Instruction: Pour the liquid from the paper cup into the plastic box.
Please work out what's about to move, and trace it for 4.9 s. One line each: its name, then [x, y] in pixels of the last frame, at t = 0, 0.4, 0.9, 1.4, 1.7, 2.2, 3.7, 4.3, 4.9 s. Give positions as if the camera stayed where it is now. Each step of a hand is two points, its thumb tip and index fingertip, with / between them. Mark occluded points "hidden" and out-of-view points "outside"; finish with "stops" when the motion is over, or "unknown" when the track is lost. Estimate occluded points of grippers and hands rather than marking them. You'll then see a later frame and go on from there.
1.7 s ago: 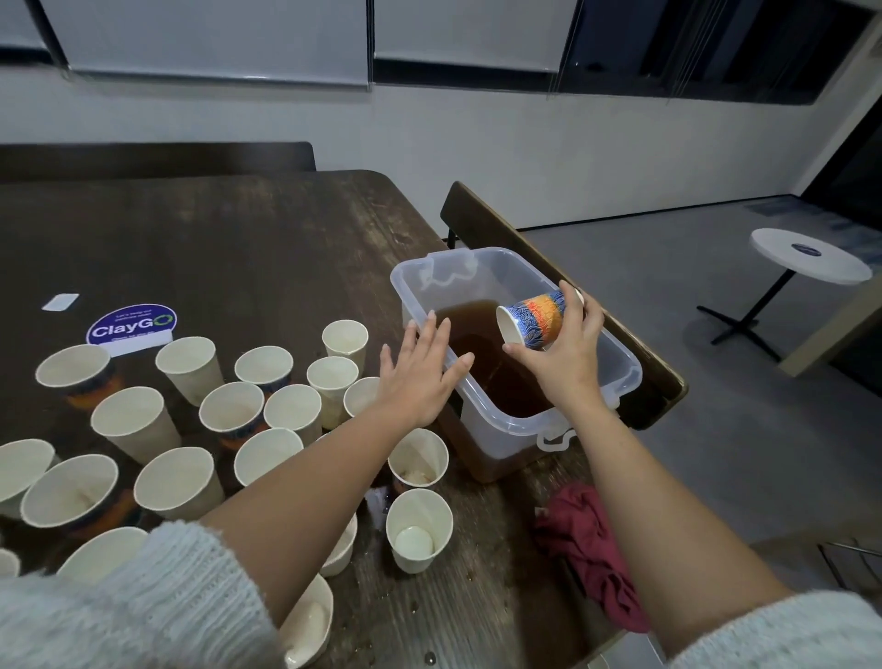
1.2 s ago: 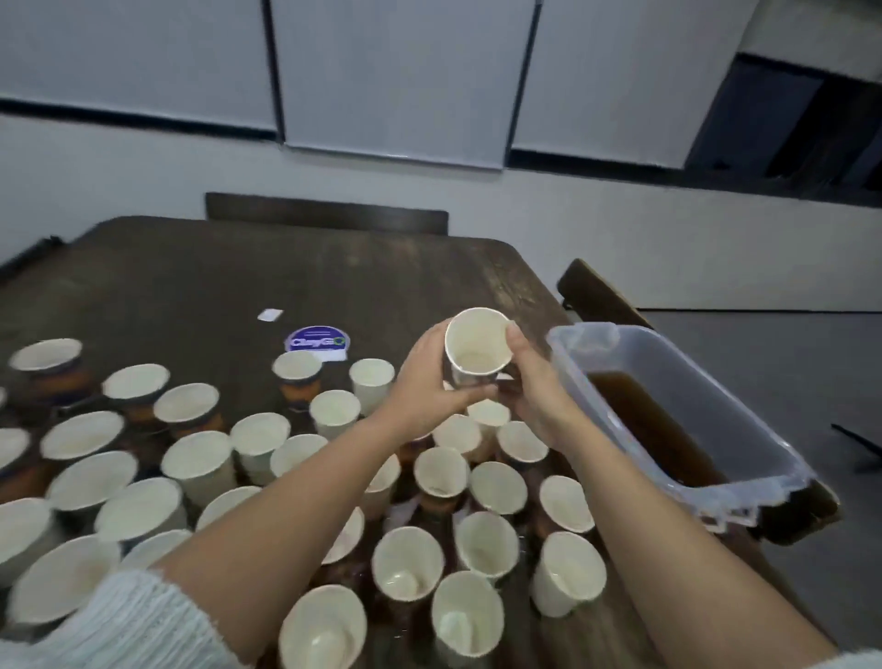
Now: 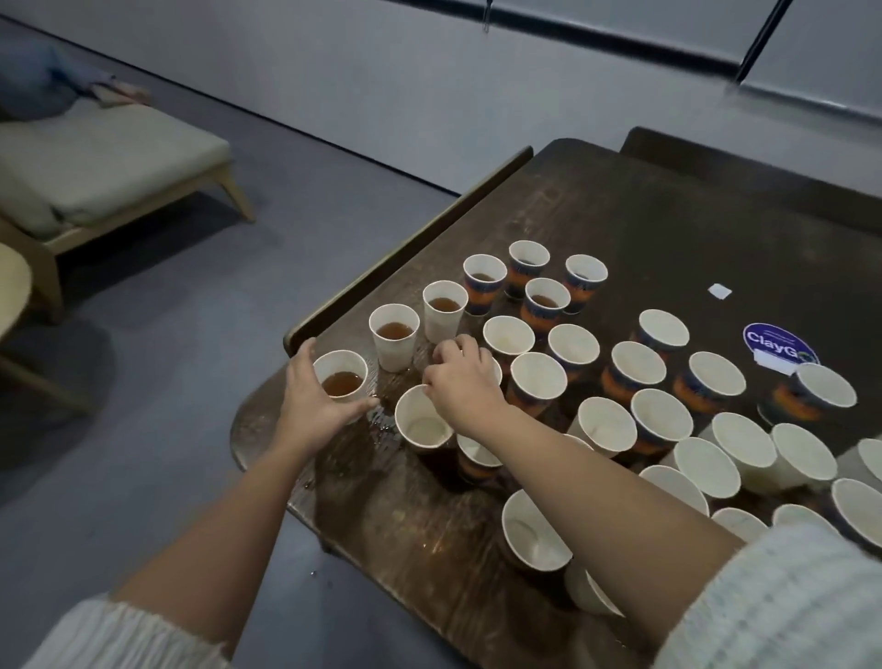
white paper cup: [340, 379] [341, 381] [353, 351] [600, 330] outside outside outside outside outside
left hand: [380, 399]/[316, 338] [367, 390]/[329, 355] [378, 364]/[342, 324] [624, 347]/[590, 263] outside outside outside outside outside
right hand: [430, 380]/[428, 377] [420, 378]/[420, 368] [386, 330]/[400, 331] [624, 308]/[594, 319] outside outside outside outside outside

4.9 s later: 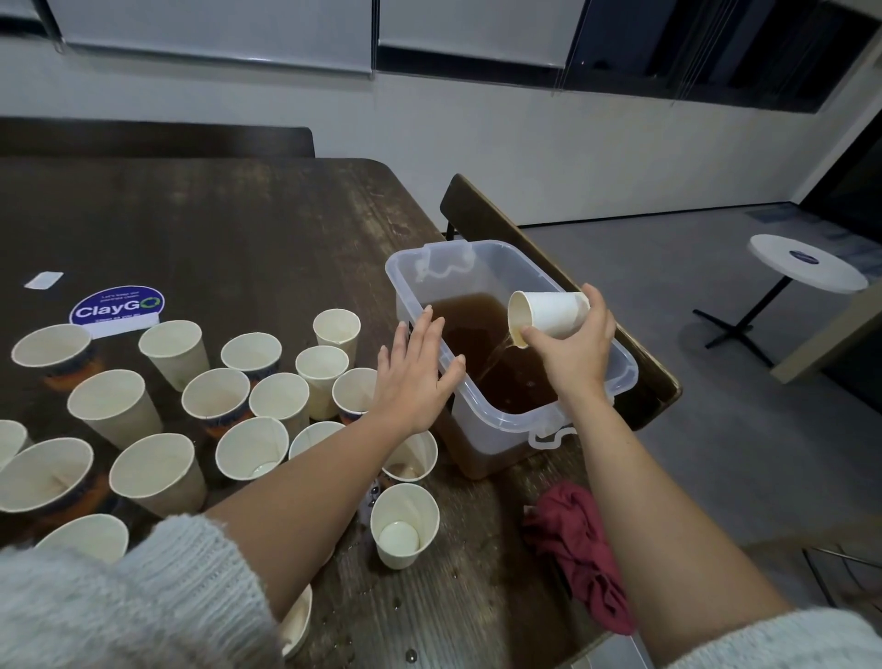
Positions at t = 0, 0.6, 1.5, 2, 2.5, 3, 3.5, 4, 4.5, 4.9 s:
white paper cup: [546, 316] [511, 293] outside outside outside outside outside hidden hidden hidden
white paper cup: outside outside outside outside outside hidden outside [222, 263] [486, 284] [512, 304]
left hand: [457, 353]/[440, 314] [420, 351]/[402, 306] unknown
right hand: [521, 325]/[586, 281] [514, 297]/[552, 283] outside outside outside outside outside [233, 235]/[219, 282] [502, 275]/[487, 282] [518, 291]/[541, 284]

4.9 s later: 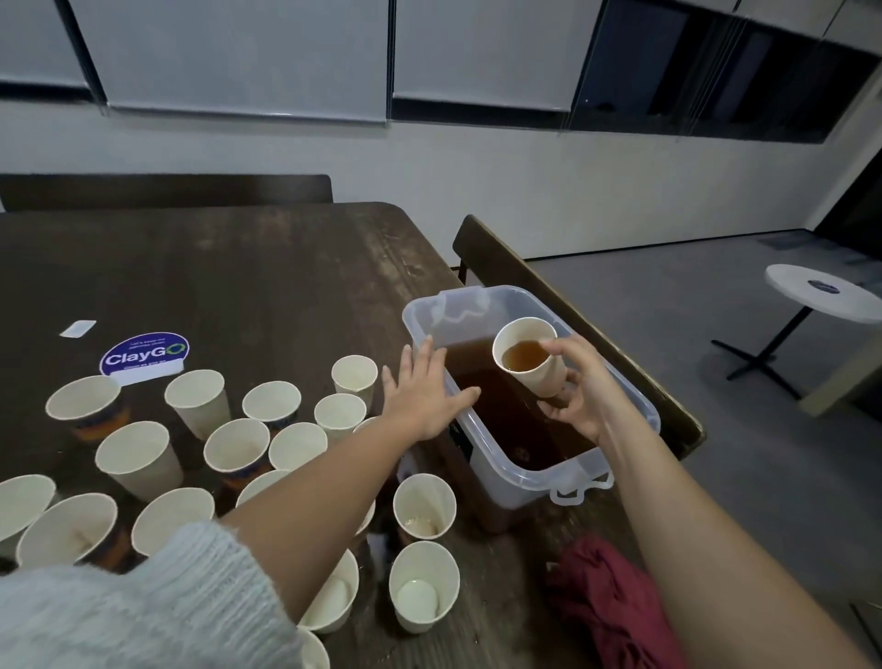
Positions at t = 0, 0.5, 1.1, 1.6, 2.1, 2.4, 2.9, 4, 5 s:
white paper cup: [529, 356] [535, 366] [537, 366] [544, 366] [543, 355] [515, 351] [138, 327] outside outside
left hand: [475, 384]/[444, 343] [469, 385]/[445, 345] [468, 384]/[445, 345] [468, 382]/[445, 345] [469, 383]/[445, 344] [485, 398]/[444, 334] [227, 350]/[153, 267] outside outside
right hand: [535, 345]/[557, 334] [535, 351]/[579, 331] [531, 350]/[584, 317] [526, 357]/[587, 307] [515, 363]/[575, 293] [497, 348]/[556, 292] [203, 317]/[191, 327] outside outside

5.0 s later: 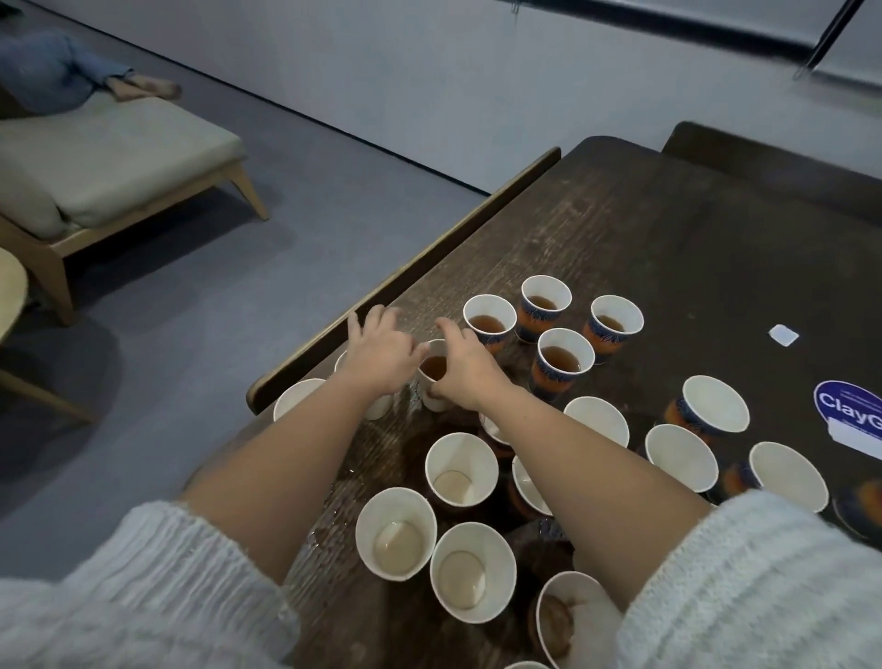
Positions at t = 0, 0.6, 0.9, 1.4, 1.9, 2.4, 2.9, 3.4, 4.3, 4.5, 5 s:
white paper cup: [437, 372] [463, 315] [635, 292] outside hidden hidden hidden hidden hidden hidden [867, 307]
left hand: [429, 339]/[414, 352] [444, 278]/[423, 283] [600, 252]/[568, 258] outside unknown
right hand: [427, 385]/[436, 319] [435, 348]/[484, 272] [556, 323]/[634, 263] outside unknown

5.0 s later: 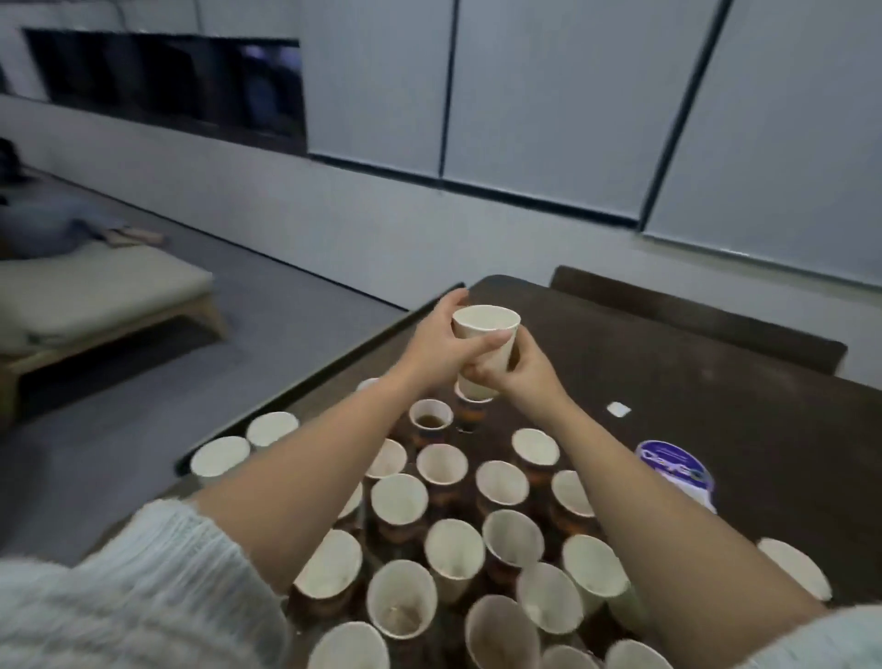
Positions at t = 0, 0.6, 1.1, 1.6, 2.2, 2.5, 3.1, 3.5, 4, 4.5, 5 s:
white paper cup: [485, 342] [333, 403] [334, 414] stops
blue and orange paper cup: [368, 386] [376, 402] [377, 404] [386, 383] [512, 356] [719, 400] outside outside outside outside outside
left hand: [507, 336]/[468, 292] [341, 420]/[337, 384] [342, 435]/[346, 394] [366, 389]/[353, 361] [510, 402]/[506, 370] [722, 466]/[708, 422] outside outside outside outside outside
right hand: [461, 374]/[484, 327] [362, 412]/[388, 369] [353, 405]/[381, 372] [366, 385]/[385, 352] [489, 353]/[531, 287] [696, 389]/[789, 334] outside outside outside outside outside

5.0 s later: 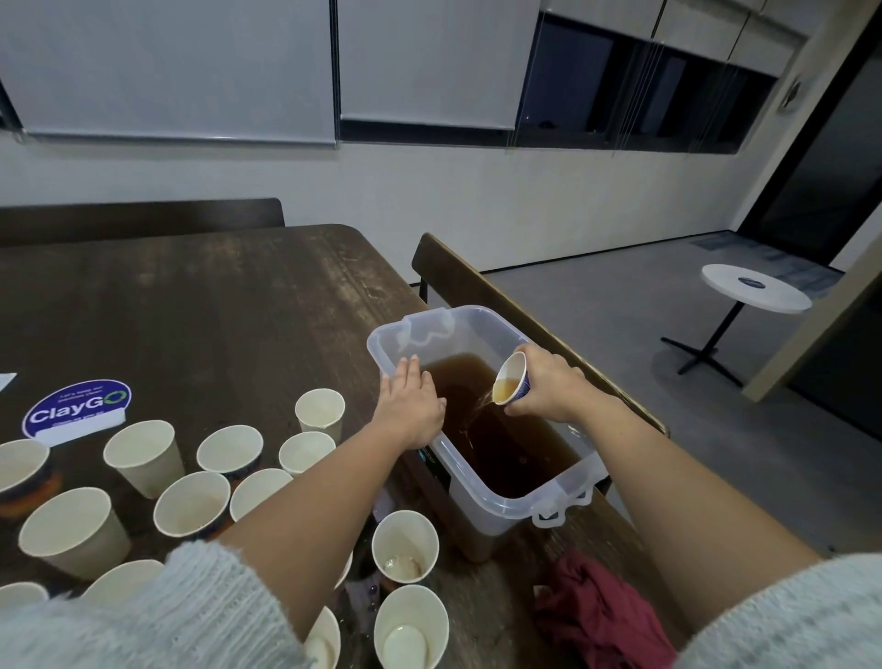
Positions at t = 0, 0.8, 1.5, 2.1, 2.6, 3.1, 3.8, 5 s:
blue and orange paper cup: [515, 382] [515, 381] [507, 375] [24, 388] hidden outside outside hidden
left hand: [439, 390]/[423, 365] [439, 392]/[422, 366] [445, 392]/[426, 356] [87, 339]/[60, 286] outside outside outside outside
right hand: [500, 409]/[510, 354] [510, 406]/[506, 354] [504, 403]/[496, 346] [28, 401]/[105, 255] outside outside outside outside

